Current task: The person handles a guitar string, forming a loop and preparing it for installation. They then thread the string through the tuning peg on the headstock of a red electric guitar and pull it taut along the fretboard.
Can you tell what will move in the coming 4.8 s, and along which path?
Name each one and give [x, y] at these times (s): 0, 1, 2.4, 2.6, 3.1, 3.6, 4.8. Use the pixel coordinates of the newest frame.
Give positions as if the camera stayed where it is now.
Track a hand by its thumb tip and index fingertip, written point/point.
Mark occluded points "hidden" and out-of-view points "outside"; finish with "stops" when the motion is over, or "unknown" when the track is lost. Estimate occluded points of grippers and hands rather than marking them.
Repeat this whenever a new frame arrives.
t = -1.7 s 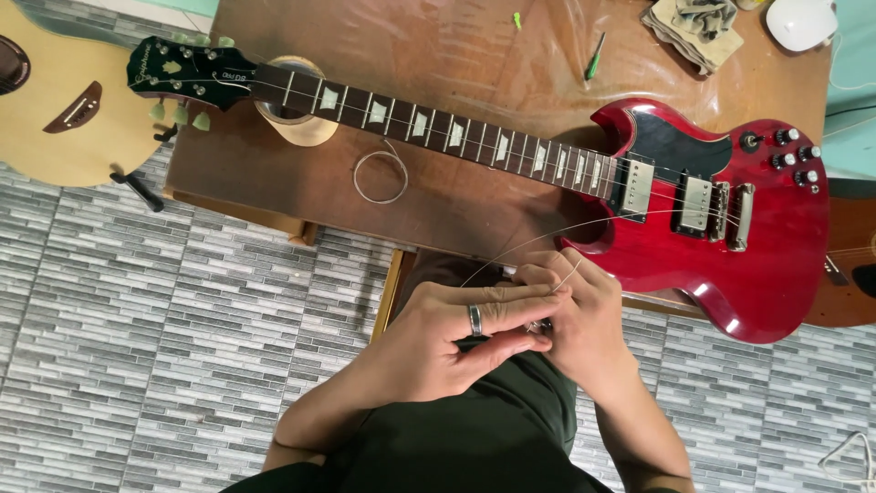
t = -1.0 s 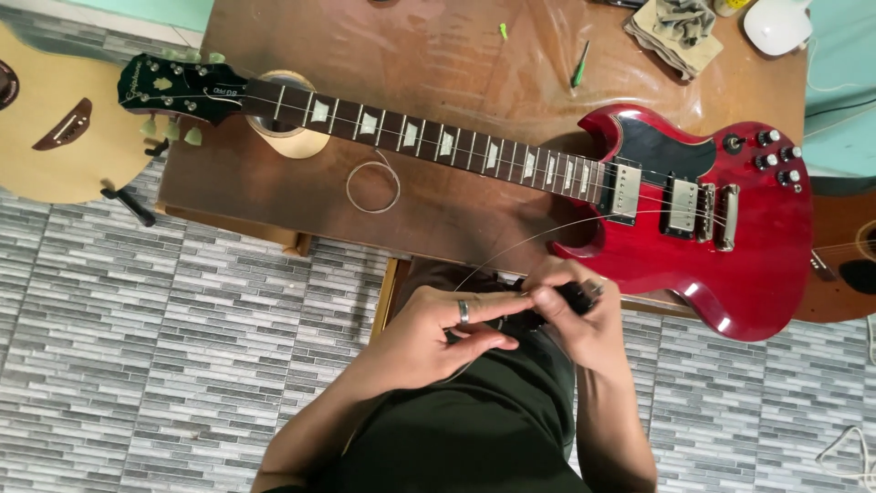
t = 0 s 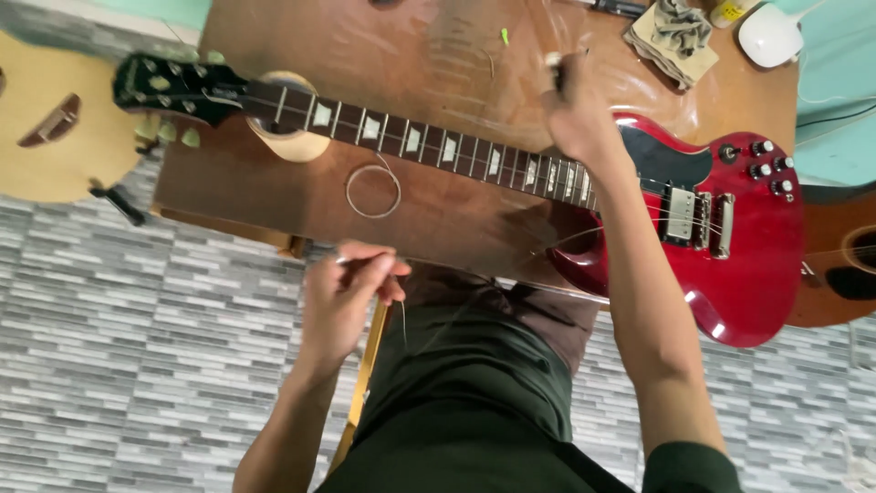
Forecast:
long metal guitar string: [458, 312] [284, 148] [351, 135] stops
black string winder and cutter: [560, 75] [484, 108] stops
left hand: [388, 260]/[396, 257] [69, 113]/[91, 111] [146, 107]/[151, 97] [148, 108]/[149, 97] [146, 107]/[146, 96] [147, 108]/[146, 95] [148, 103]/[150, 101]
right hand: [555, 96]/[549, 71] [404, 154]/[386, 165] [224, 101]/[222, 110] [220, 101]/[222, 113] [221, 107]/[224, 117] [218, 105]/[222, 118] [250, 101]/[240, 112]

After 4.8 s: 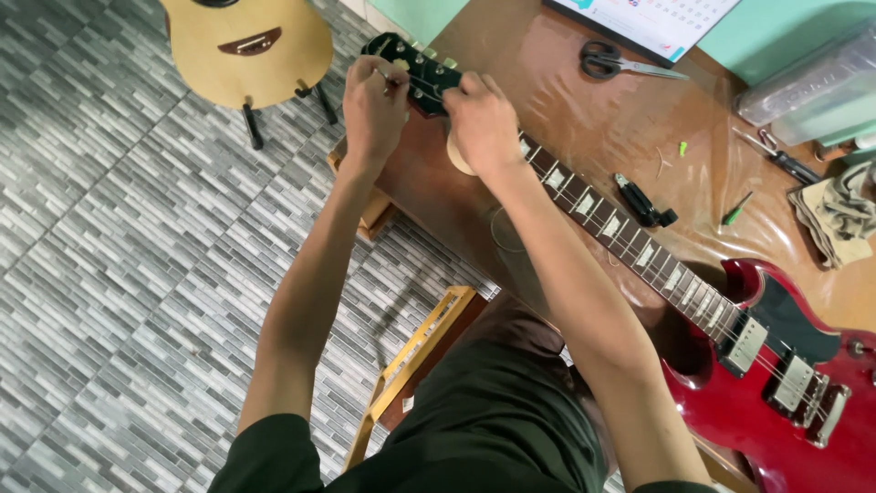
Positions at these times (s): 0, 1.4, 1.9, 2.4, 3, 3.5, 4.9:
long metal guitar string: [545, 181] [622, 249] [585, 259] [577, 255] [684, 322] [724, 357] outside
right hand: [471, 112]/[461, 118] [811, 423]/[875, 426] [847, 418]/[839, 421] [861, 444]/[863, 441] outside/[866, 492] [840, 452]/[843, 450] [871, 473]/[868, 470]

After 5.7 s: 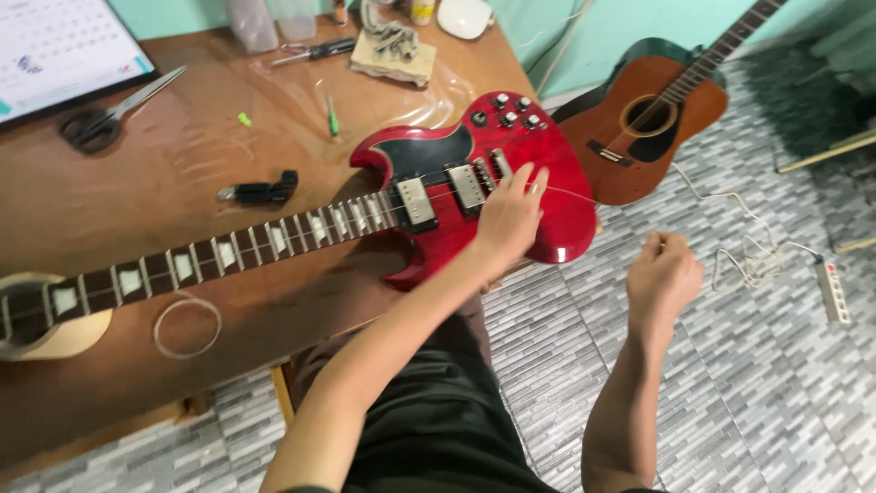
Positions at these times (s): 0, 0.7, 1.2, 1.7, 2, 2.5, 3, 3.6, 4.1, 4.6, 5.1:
long metal guitar string: [602, 205] [481, 236] [355, 380] [367, 401] [359, 366] [359, 370] [344, 360] [373, 357] [346, 365] [320, 358] [347, 340]
left hand: [537, 215]/[544, 183] [477, 221]/[482, 223] [341, 359]/[353, 378] [340, 347]/[350, 381] [366, 370]/[353, 381] [291, 347]/[315, 320] [343, 335]/[297, 363] [365, 377]/[360, 369] [265, 356]/[315, 350] [288, 318]/[317, 342] [313, 321]/[327, 345]
right hand: [658, 240]/[654, 242] [496, 262]/[484, 243] [351, 368]/[344, 366] [377, 379]/[377, 378] [375, 367]/[361, 370] [382, 336]/[372, 334] [365, 350]/[362, 352] [391, 325]/[385, 325] [370, 332]/[364, 333] [358, 363]/[354, 367] [343, 318]/[331, 320]

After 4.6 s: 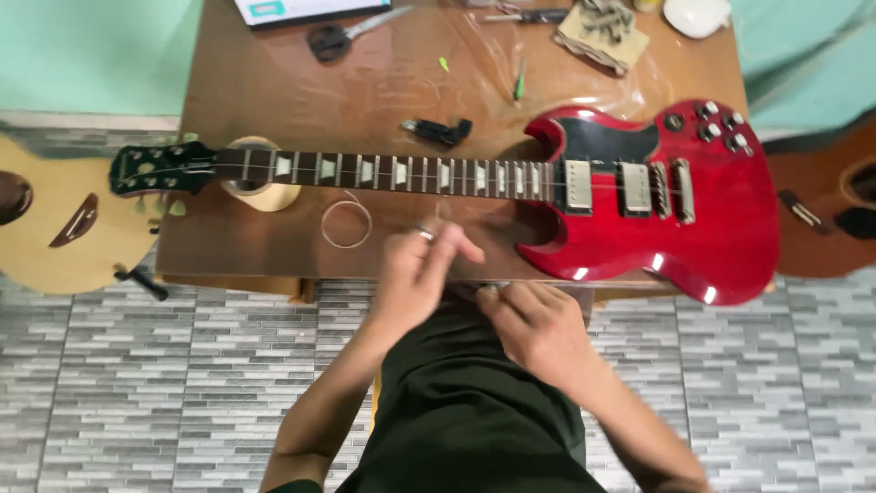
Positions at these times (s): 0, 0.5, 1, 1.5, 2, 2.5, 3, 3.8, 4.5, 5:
long metal guitar string: [465, 281] [488, 277] [482, 275] [443, 231] [485, 283] [486, 272] [490, 271] [458, 245] [472, 252] [469, 250]
left hand: [458, 233]/[469, 265] [465, 249]/[469, 275] [452, 261]/[476, 277] [416, 233]/[441, 238] [474, 254]/[479, 283] [456, 245]/[480, 266] [466, 250]/[477, 266] [425, 235]/[440, 259] [447, 254]/[468, 280] [440, 248]/[454, 277]
right hand: [494, 299]/[486, 302] [492, 256]/[482, 254] [502, 253]/[490, 247] [498, 275]/[491, 268] [485, 265]/[487, 281] [502, 247]/[491, 264] [507, 235]/[495, 252] [490, 248]/[481, 239] [489, 248]/[495, 248] [486, 253]/[494, 243]

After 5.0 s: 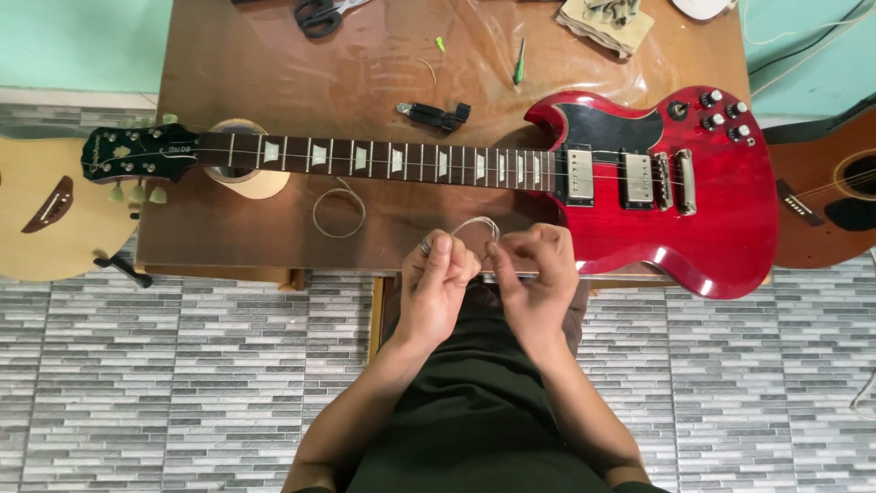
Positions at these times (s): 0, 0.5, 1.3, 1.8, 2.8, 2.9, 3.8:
long metal guitar string: [475, 240] [466, 238] [472, 234] [459, 239] [486, 241] [486, 241] [496, 245]
left hand: [445, 237]/[459, 268] [428, 228]/[434, 261] [439, 242]/[447, 274] [418, 228]/[423, 263] [468, 243]/[470, 247] [465, 242]/[469, 247] [475, 248]/[481, 259]
right hand: [492, 242]/[501, 232] [507, 250]/[501, 242] [475, 243]/[488, 232] [494, 257]/[494, 247] [516, 245]/[509, 246] [513, 252]/[506, 251] [502, 241]/[524, 248]

